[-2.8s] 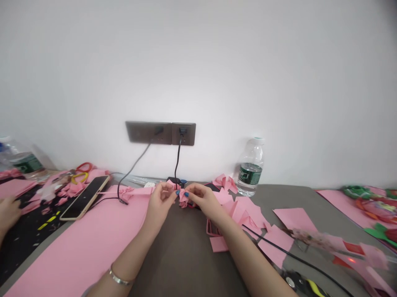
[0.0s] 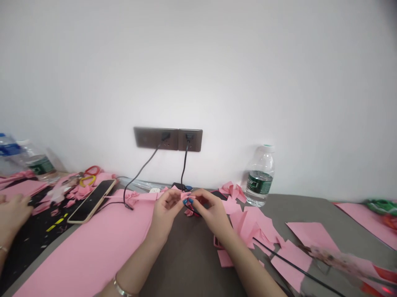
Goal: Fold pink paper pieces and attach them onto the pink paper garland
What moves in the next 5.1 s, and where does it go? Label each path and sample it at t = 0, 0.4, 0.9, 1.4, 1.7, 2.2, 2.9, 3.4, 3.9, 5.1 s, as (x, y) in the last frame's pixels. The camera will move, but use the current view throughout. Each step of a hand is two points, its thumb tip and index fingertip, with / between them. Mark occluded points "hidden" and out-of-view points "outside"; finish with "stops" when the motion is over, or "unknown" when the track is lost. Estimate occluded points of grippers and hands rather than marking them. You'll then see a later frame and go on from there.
pink paper rose: (187, 197) (187, 198) (187, 199) (186, 198) (187, 200) (188, 202) (189, 205) stops

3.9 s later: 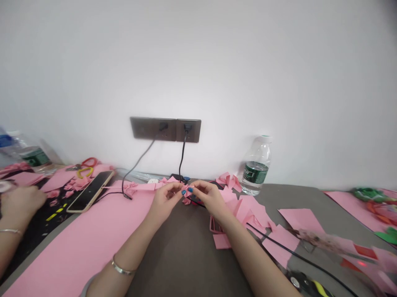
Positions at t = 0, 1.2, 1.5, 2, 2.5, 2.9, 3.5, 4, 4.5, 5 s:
left hand: (187, 190)/(187, 191) (187, 189)/(186, 188) (186, 189)/(186, 187) (186, 189)/(186, 190) (182, 186)/(184, 184) (182, 185)/(184, 182) (183, 185)/(188, 188) (185, 189)/(186, 187) (183, 186)/(183, 184) (184, 188)/(183, 188)

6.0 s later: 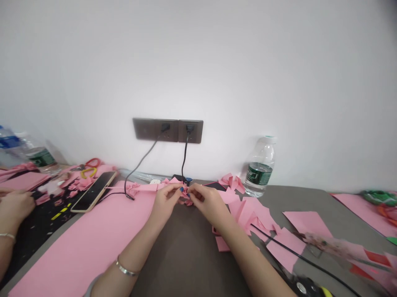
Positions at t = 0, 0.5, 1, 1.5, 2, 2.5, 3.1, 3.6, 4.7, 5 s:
left hand: (184, 189)/(187, 187) (185, 192)/(189, 192) (186, 188)/(189, 185) (185, 188)/(187, 188) (185, 188)/(187, 188) (190, 196)/(190, 186) (190, 193)/(191, 185) (188, 192)/(190, 186) (186, 191)/(184, 191) (185, 189)/(184, 188)

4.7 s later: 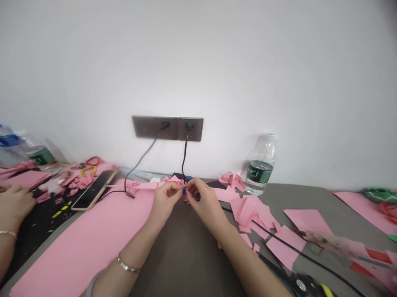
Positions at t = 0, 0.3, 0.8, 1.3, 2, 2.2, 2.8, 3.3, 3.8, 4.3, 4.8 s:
left hand: (185, 189)/(184, 189) (184, 187)/(184, 187) (184, 187)/(183, 187) (183, 187)/(182, 187) (186, 187)/(189, 182) (187, 190)/(189, 181) (188, 192)/(191, 182) (189, 191)/(195, 183) (186, 189)/(187, 182) (187, 188)/(189, 183) (188, 189)/(190, 188)

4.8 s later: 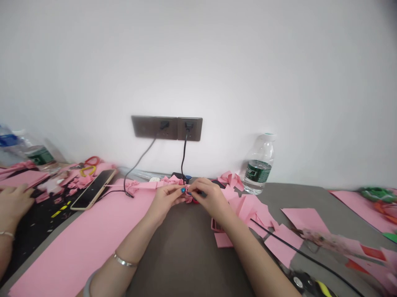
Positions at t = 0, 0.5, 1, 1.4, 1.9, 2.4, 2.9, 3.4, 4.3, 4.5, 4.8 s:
pink paper rose: (186, 191) (188, 188) (187, 189) (188, 188) (188, 190) (190, 194) (192, 203) (187, 186) (176, 191) (176, 191) (170, 187)
left hand: (187, 188)/(189, 187) (188, 192)/(188, 183) (187, 192)/(189, 184) (187, 192)/(190, 184) (190, 192)/(192, 185) (191, 195)/(196, 192) (194, 205)/(197, 205) (187, 188)/(188, 182) (179, 181)/(185, 181) (177, 187)/(182, 178) (172, 187)/(173, 177)
right hand: (192, 190)/(188, 195) (190, 187)/(190, 189) (193, 189)/(190, 190) (194, 188)/(190, 189) (194, 188)/(192, 190) (195, 191)/(193, 196) (195, 201)/(193, 207) (195, 184)/(191, 182) (201, 179)/(198, 176) stops

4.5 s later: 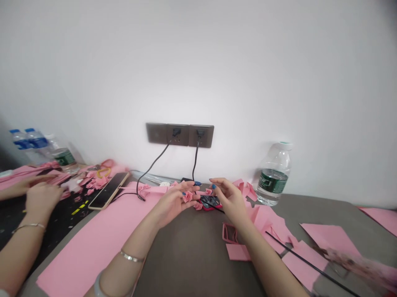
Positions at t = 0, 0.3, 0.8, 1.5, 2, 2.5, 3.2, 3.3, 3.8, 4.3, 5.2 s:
pink paper rose: (187, 196) (181, 192) (184, 198) (184, 199) (180, 199) (187, 208) (187, 211) stops
small folded pink paper petal: (198, 206) (198, 206) (198, 206) (198, 206) (198, 206) (198, 206) (198, 206) (197, 205) (196, 195) (195, 199) (195, 192)
left hand: (189, 193)/(193, 184) (183, 192)/(184, 182) (185, 199)/(189, 186) (186, 197)/(189, 189) (182, 188)/(187, 189) (192, 198)/(197, 195) (189, 198)/(191, 194) (189, 196)/(191, 193) (195, 195)/(195, 191) (195, 196)/(198, 198) (194, 195)/(194, 191)
right hand: (214, 186)/(210, 182) (213, 188)/(209, 184) (215, 188)/(210, 184) (216, 191)/(210, 188) (214, 194)/(208, 191) (217, 191)/(209, 188) (200, 203)/(196, 205) (200, 200)/(196, 203) (201, 194)/(199, 194) (201, 197)/(197, 201) (198, 189)/(200, 194)

